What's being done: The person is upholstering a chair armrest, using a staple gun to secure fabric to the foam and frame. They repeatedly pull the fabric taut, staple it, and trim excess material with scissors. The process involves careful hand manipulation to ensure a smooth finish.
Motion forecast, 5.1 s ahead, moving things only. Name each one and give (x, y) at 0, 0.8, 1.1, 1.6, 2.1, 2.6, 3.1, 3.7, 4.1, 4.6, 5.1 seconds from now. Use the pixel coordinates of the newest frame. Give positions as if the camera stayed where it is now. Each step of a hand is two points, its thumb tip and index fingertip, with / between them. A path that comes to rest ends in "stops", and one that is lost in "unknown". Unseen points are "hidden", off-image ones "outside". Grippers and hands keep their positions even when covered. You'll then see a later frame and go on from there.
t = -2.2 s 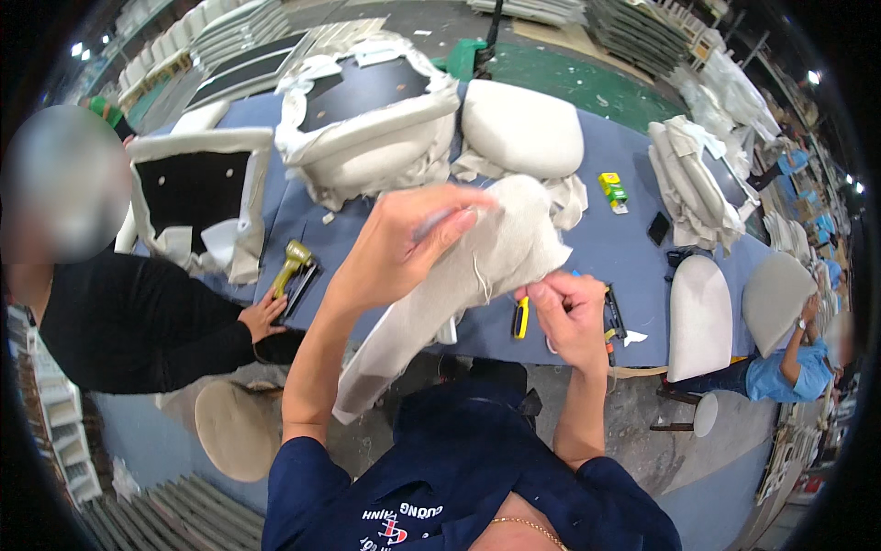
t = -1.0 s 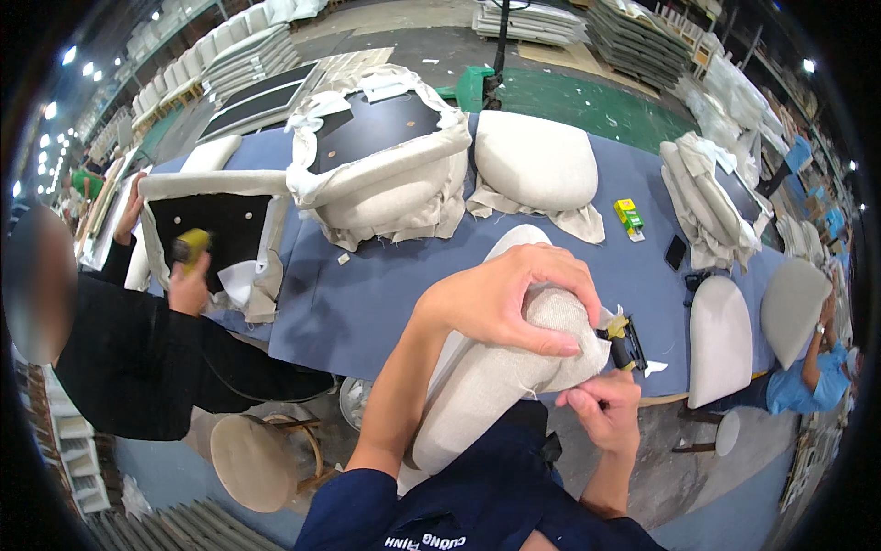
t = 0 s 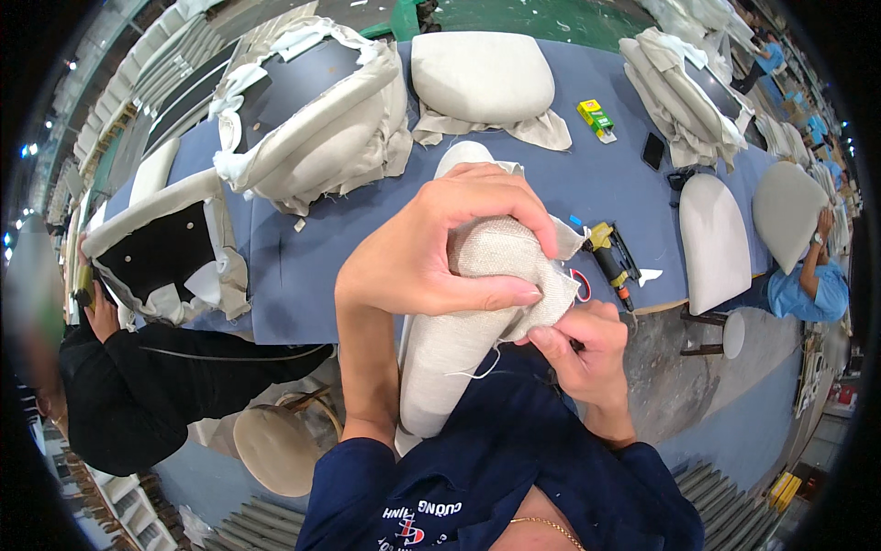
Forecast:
beige fabric-covered chair panel: (461, 310) (467, 313) (461, 315) (449, 319) (463, 310) (483, 329) (475, 349) (459, 374) (436, 386) (312, 371) (321, 454)
thin dark metal tucking tool: (575, 344) hidden hidden hidden hidden hidden hidden hidden hidden (445, 349) (361, 256)
left hand: (521, 299)/(542, 254) (550, 286)/(560, 237) (541, 272)/(545, 235) (543, 291)/(545, 253) (551, 295)/(558, 265) (572, 308)/(580, 273) (567, 331)/(576, 292) (535, 353)/(548, 319) (491, 372)/(498, 333) (323, 402)/(275, 386) (330, 388)/(291, 372)
right hand: (529, 332)/(523, 335) (534, 312)/(522, 325) (541, 332)/(534, 340) (544, 333)/(552, 339) (560, 339)/(561, 340) (583, 342)/(578, 343) (584, 354)/(576, 353) (534, 377)/(530, 374) (519, 392)/(514, 395) (453, 357)/(438, 348) (348, 322)/(346, 304)

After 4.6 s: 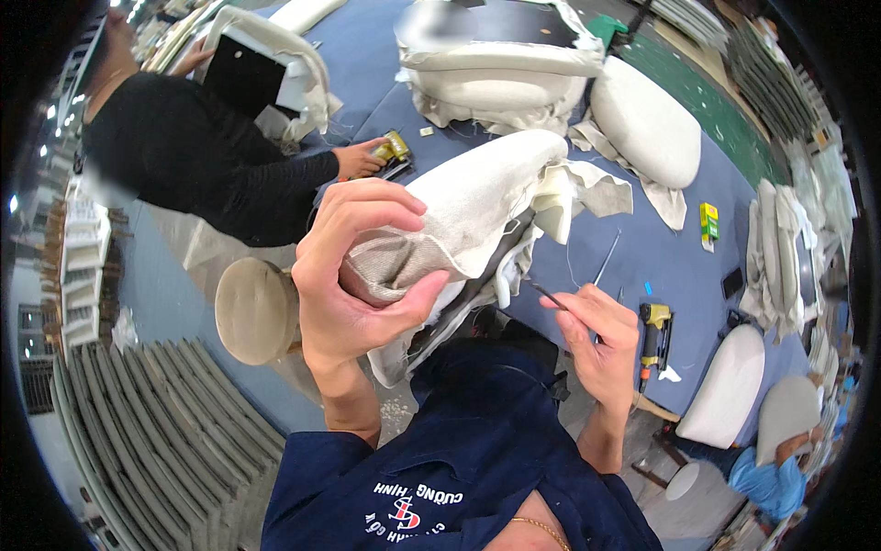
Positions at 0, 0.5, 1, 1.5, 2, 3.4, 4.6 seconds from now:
beige fabric-covered chair panel: (461, 234) (397, 325) (444, 300) (452, 275) (482, 239) (569, 174) (605, 156)
thin dark metal tucking tool: (556, 302) (598, 171) (652, 192) (696, 118) (729, 159) (608, 159) (609, 193)
left hand: (435, 274)/(417, 222) (481, 259)/(493, 209) (616, 286)/(672, 203) (591, 233)/(605, 185) (584, 152)/(579, 137) (565, 105)/(579, 88) (594, 169)/(592, 148)
right hand: (558, 313)/(551, 297) (541, 213)/(530, 201) (611, 221)/(616, 228) (664, 134)/(666, 125) (693, 149)/(707, 148) (610, 176)/(614, 168) (606, 202)/(624, 203)

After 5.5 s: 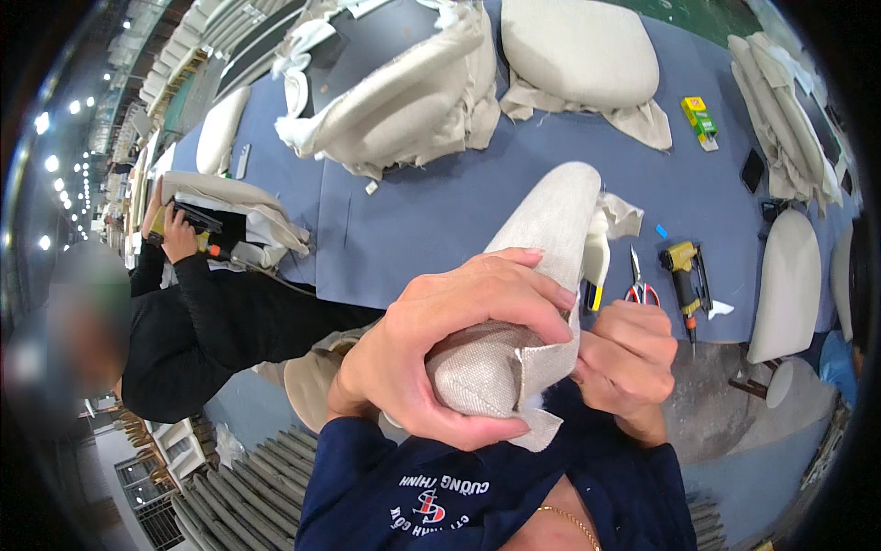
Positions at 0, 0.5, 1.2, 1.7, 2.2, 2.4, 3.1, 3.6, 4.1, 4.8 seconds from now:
beige fabric-covered chair panel: (523, 289) (538, 286) (525, 292) (530, 287) (528, 289) (523, 288) (515, 284) (506, 294) (500, 315) (407, 336)
left hand: (514, 420)/(560, 336) (578, 436)/(629, 363) (605, 419)/(656, 332) (610, 416)/(658, 347) (617, 412)/(665, 339) (611, 414)/(658, 344) (609, 409)/(650, 326) (595, 408)/(636, 329) (582, 412)/(616, 336) (440, 352)/(360, 234)
right hand: (547, 361)/(569, 340) (598, 392)/(628, 365) (618, 398)/(647, 363) (612, 390)/(634, 371) (632, 395)/(658, 379) (626, 396)/(657, 377) (614, 398)/(648, 363) (621, 404)/(648, 367) (608, 385)/(633, 344) (659, 271)/(659, 287)

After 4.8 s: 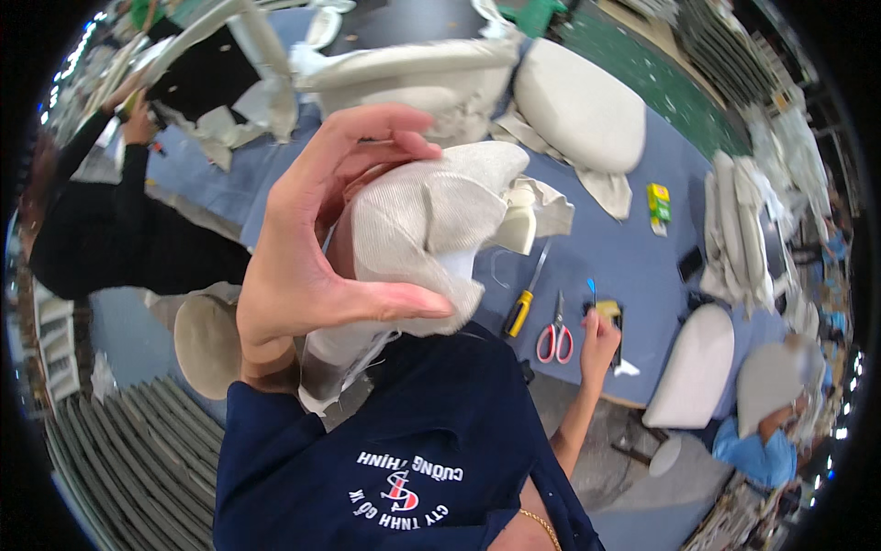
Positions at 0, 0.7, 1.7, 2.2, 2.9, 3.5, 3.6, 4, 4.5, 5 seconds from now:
beige fabric-covered chair panel: (420, 248) (377, 367) (513, 230) (512, 243) (498, 224) (561, 247) (556, 248) (530, 193) (495, 225) (536, 226)
yellow pneumatic staple gun: (608, 322) (608, 322) (608, 322) (608, 322) (608, 322) (608, 322) (608, 322) (602, 326) (631, 322) (555, 344)
left hand: (440, 280)/(428, 128) (378, 405)/(321, 364) (452, 302)/(450, 252) (445, 310)/(449, 247) (414, 242)/(428, 200) (422, 272)/(420, 201) (417, 274)/(417, 202) (396, 268)/(404, 204) (449, 288)/(456, 223) (459, 284)/(474, 220)
right hand: (590, 314)/(585, 329) (449, 335)/(423, 270) (477, 239)/(468, 211) (490, 318)/(476, 292) (435, 276)/(415, 276) (530, 272)/(532, 266) (563, 302)/(576, 295) (585, 334)/(603, 317) (619, 323)/(624, 312) (536, 347)/(546, 337)

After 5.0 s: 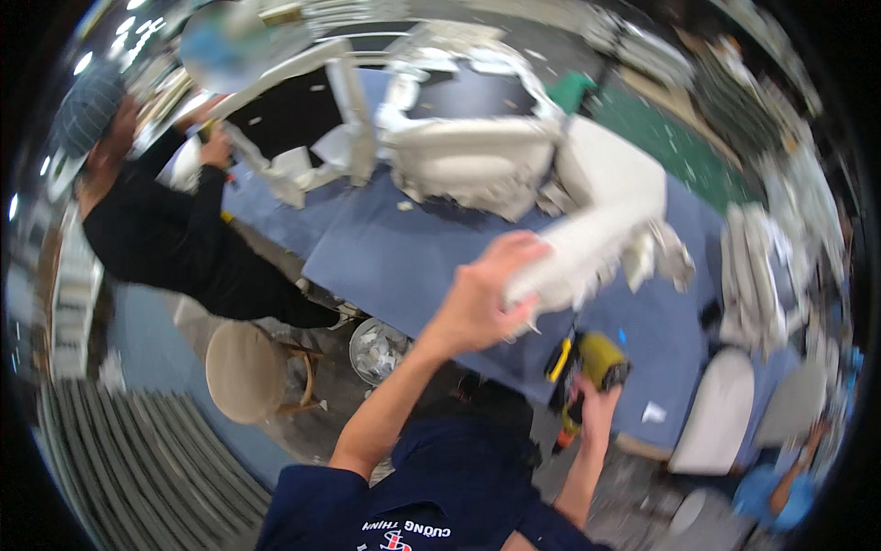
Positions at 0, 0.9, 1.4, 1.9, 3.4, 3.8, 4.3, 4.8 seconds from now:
beige fabric-covered chair panel: (585, 252) (575, 265) (589, 277) (583, 274) (549, 237) (545, 233) (548, 229) (558, 241)
yellow pneumatic staple gun: (595, 369) (551, 379) (558, 403) (620, 402) (613, 245) (605, 261) (579, 255) (593, 266)
left hand: (528, 300)/(542, 248) (514, 314)/(523, 267) (510, 334)/(538, 277) (459, 331)/(498, 283) (573, 201)/(612, 170) (576, 204)/(606, 173) (554, 194)/(556, 169) (549, 217)/(589, 185)
right hand: (578, 376)/(586, 367) (516, 394)/(522, 375) (519, 417)/(530, 398) (587, 401)/(595, 396) (583, 246)/(586, 247) (575, 265)/(575, 262) (549, 267)/(560, 259) (553, 271)/(564, 258)

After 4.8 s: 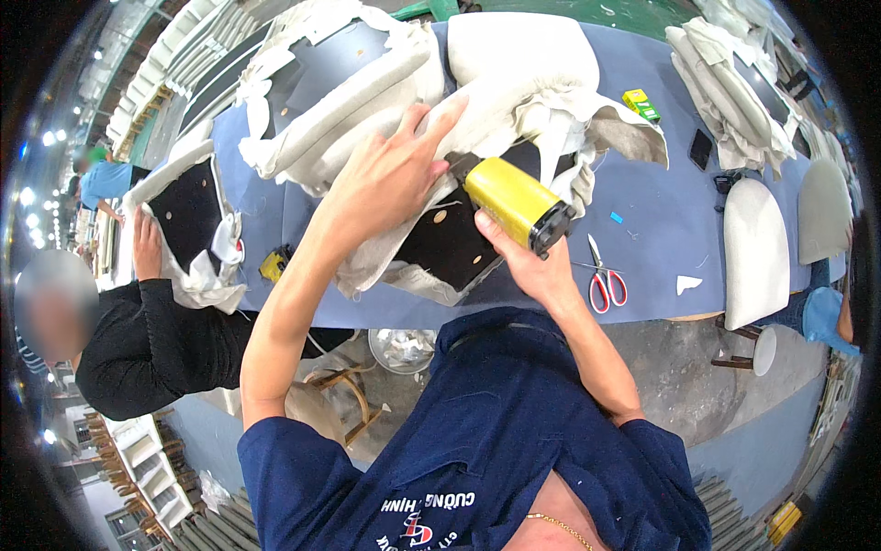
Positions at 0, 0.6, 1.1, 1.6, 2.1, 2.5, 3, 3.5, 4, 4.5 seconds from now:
beige fabric-covered chair panel: (461, 186) (452, 177) (455, 173) (453, 183) (442, 196) (444, 199) (438, 202) (444, 195) (456, 196) (483, 210)
yellow pneumatic staple gun: (512, 201) (516, 222) (488, 218) (475, 237) (473, 243) (453, 269) (470, 270) (459, 302) (451, 323) (579, 291)
left hand: (437, 164)/(461, 100) (405, 141)/(409, 130) (405, 187)/(415, 125) (393, 210)/(414, 129) (382, 212)/(390, 150) (369, 231)/(392, 152) (364, 233)/(371, 174) (368, 267)/(395, 199) (370, 280)/(392, 198) (416, 312)/(403, 240)
right hand: (475, 223)/(484, 197) (477, 243)/(485, 225) (452, 240)/(459, 221) (442, 263)/(449, 247) (433, 268)/(439, 250) (415, 293)/(423, 276) (425, 298)/(432, 283) (421, 321)/(422, 298) (417, 338)/(420, 311) (553, 302)/(560, 283)

